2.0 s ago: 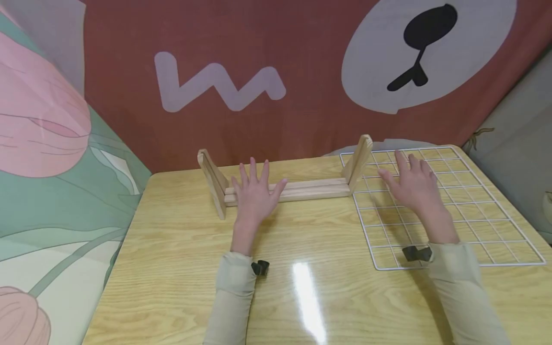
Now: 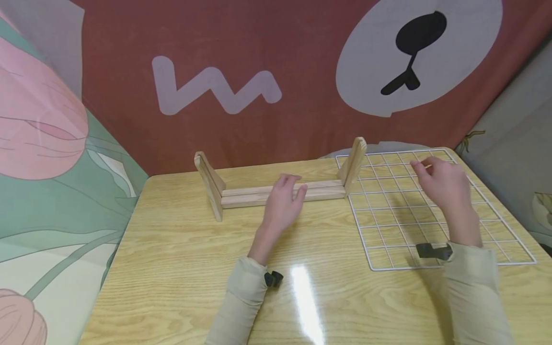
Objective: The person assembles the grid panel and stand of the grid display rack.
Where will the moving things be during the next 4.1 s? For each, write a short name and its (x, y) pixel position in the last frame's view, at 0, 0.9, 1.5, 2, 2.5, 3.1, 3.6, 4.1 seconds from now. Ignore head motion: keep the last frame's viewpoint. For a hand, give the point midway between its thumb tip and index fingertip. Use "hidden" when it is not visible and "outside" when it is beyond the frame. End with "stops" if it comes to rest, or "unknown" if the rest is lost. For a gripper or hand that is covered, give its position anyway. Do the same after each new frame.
left hand: (307, 182) (322, 191) (329, 197) (332, 200) (338, 204) (347, 212) (352, 218) (360, 224)
right hand: (421, 165) (439, 166) (449, 166) (463, 168) (472, 170) (475, 173) (478, 174) (481, 178)

